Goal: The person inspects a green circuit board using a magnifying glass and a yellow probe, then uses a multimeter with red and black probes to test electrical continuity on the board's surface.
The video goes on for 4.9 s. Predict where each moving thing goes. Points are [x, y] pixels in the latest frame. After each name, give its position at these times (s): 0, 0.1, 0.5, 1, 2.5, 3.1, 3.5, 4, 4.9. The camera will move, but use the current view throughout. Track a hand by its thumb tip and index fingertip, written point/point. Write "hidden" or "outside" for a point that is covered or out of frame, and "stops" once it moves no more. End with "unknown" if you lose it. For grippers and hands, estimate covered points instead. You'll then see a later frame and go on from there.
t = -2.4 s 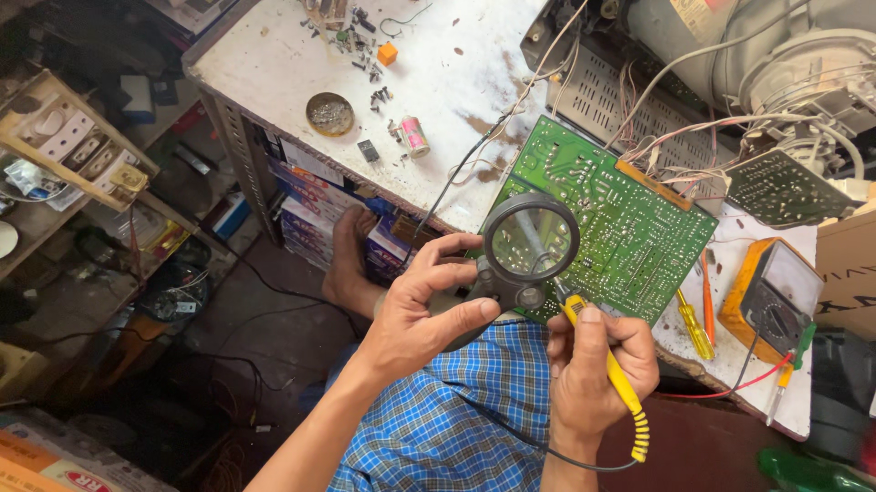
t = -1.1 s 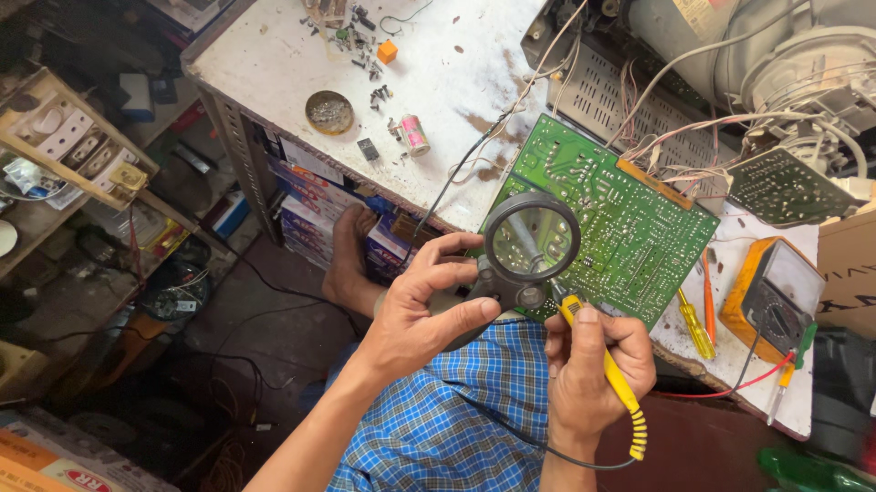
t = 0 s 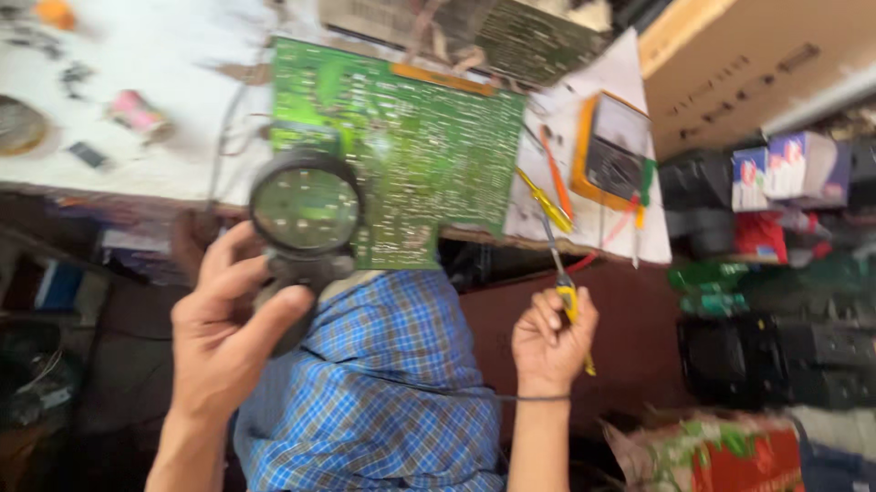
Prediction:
black magnifying glass: [304, 235] [295, 234] [301, 228] [357, 211] [375, 227] outside outside [2, 449] [212, 359]
yellow soldering iron: [567, 295] [550, 293] [560, 306] [508, 307] [490, 312] [252, 318] outside outside outside
yellow screwdriver: [543, 201] [543, 201] [543, 201] [543, 201] [543, 201] [543, 201] [543, 201] [543, 201] [526, 180]
left hand: [305, 299]/[297, 256] [297, 297]/[287, 254] [298, 289]/[286, 251] [350, 269]/[338, 238] [364, 283]/[349, 253] [45, 404]/[40, 367] outside unknown
right hand: [588, 291]/[566, 299] [573, 291]/[555, 294] [580, 301]/[565, 304] [530, 299]/[513, 304] [513, 300]/[492, 308] [238, 328]/[236, 306] outside outside [537, 197]/[546, 190]

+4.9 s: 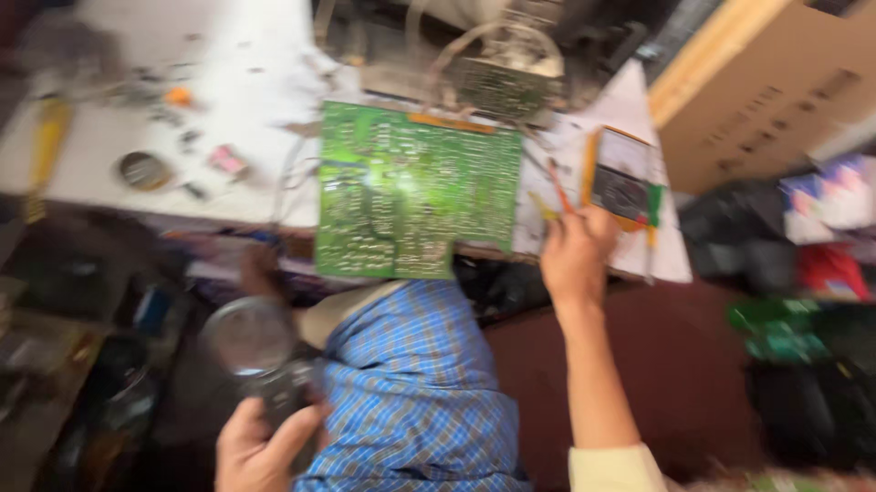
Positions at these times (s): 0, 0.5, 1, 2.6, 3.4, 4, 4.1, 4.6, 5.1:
black magnifying glass: [266, 362] [310, 309] [331, 306] [346, 340] [388, 236] [406, 241] stops
yellow screwdriver: [543, 209] [478, 313] [462, 342] hidden [512, 287] [471, 216] [470, 208] [449, 161] [447, 155]
left hand: [314, 408]/[309, 384] [371, 340]/[348, 316] [410, 349]/[367, 311] [369, 387]/[363, 346] [387, 284]/[373, 269] [402, 287]/[393, 267] stops
right hand: [553, 224]/[562, 218] [487, 324]/[499, 319] [472, 346]/[477, 338] [486, 298]/[476, 288] [489, 282]/[486, 269] [429, 204]/[433, 191] [424, 203]/[428, 188] [409, 183]/[419, 177] [410, 180]/[418, 176]

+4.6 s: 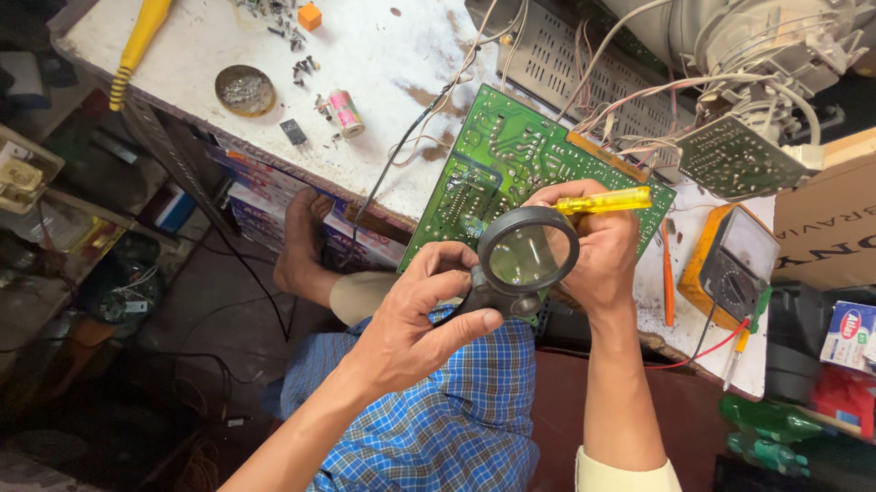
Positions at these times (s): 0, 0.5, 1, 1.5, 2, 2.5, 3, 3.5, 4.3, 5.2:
yellow screwdriver: [591, 204] [590, 194] [592, 188] [586, 178] [569, 164] [571, 165] [573, 167] [590, 276] [557, 286] [553, 288]
right hand: [533, 209]/[542, 204] [533, 204]/[540, 201] [533, 202]/[538, 200] [533, 194]/[535, 198] [526, 198]/[529, 185] [529, 194]/[532, 186] [528, 196]/[531, 187] [540, 236]/[555, 233] [514, 251]/[535, 232] [511, 251]/[531, 233]

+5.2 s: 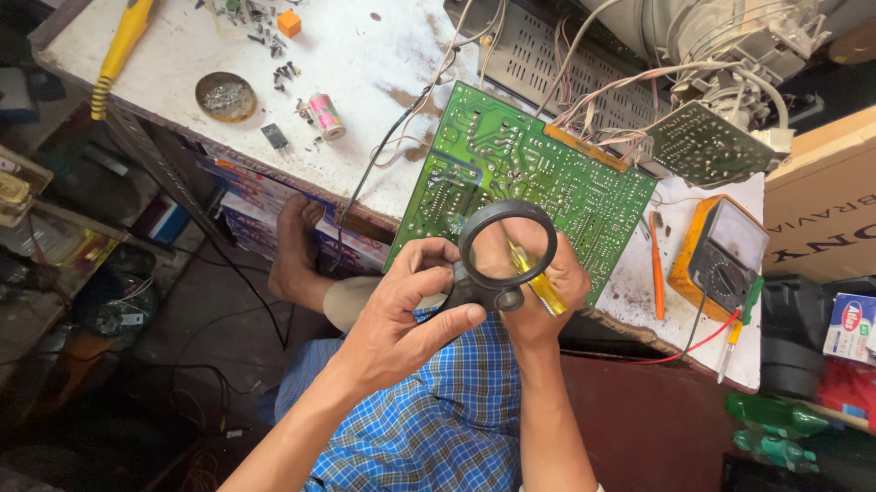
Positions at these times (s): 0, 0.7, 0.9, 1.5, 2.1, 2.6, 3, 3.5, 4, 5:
black magnifying glass: [495, 268] [503, 276] [504, 276] [503, 275] [505, 278] [478, 285] [468, 287] [496, 284] stops
yellow screwdriver: [539, 283] [543, 299] [541, 300] [551, 294] [553, 294] [742, 310] [682, 223] [674, 242] stops
orange toothbrush: [657, 268] [657, 268] [657, 268] [657, 268] [657, 268] [657, 268] [657, 268] [659, 255] [619, 261] [502, 279]
left hand: [479, 321]/[466, 289] [486, 327]/[470, 302] [485, 328]/[472, 302] [485, 327]/[472, 301] [484, 328]/[474, 300] [466, 332]/[474, 298] [458, 336]/[469, 308] [484, 331]/[480, 303] [480, 332]/[477, 302] [482, 331]/[469, 307]
right hand: [496, 247]/[515, 228] [510, 250]/[533, 227] [499, 253]/[532, 226] [502, 251]/[530, 250] [513, 247]/[532, 247] [678, 270]/[699, 281] [666, 232]/[683, 233] [647, 260]/[656, 266] [554, 277]/[560, 268] [523, 272]/[530, 274]

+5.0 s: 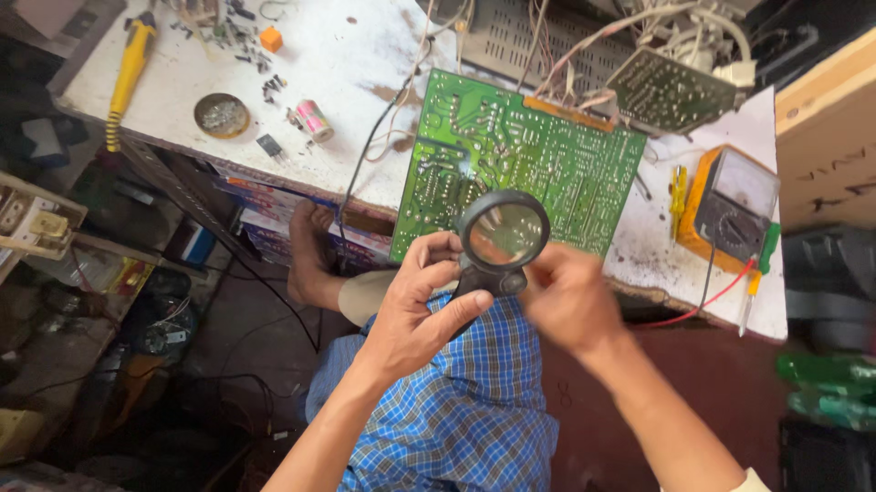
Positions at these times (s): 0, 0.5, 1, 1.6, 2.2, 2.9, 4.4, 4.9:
black magnifying glass: [494, 257] [489, 254] [485, 244] [467, 225] [462, 226] [468, 223] [470, 232] [473, 235]
orange toothbrush: [498, 250] [500, 230] [519, 225] [531, 187] [478, 182] [473, 197] [503, 181] [505, 186]
left hand: [488, 304]/[474, 283] [483, 302]/[482, 272] [482, 291]/[476, 263] [468, 270]/[472, 248] [461, 275]/[461, 249] [464, 271]/[461, 250] [463, 280]/[458, 258] [466, 285]/[463, 257]
right hand: [526, 244]/[533, 246] [517, 237]/[522, 232] [512, 217]/[517, 215] [527, 200]/[534, 205] [490, 206]/[493, 197] [501, 209]/[506, 201] [522, 192]/[530, 185] [521, 196]/[531, 190]

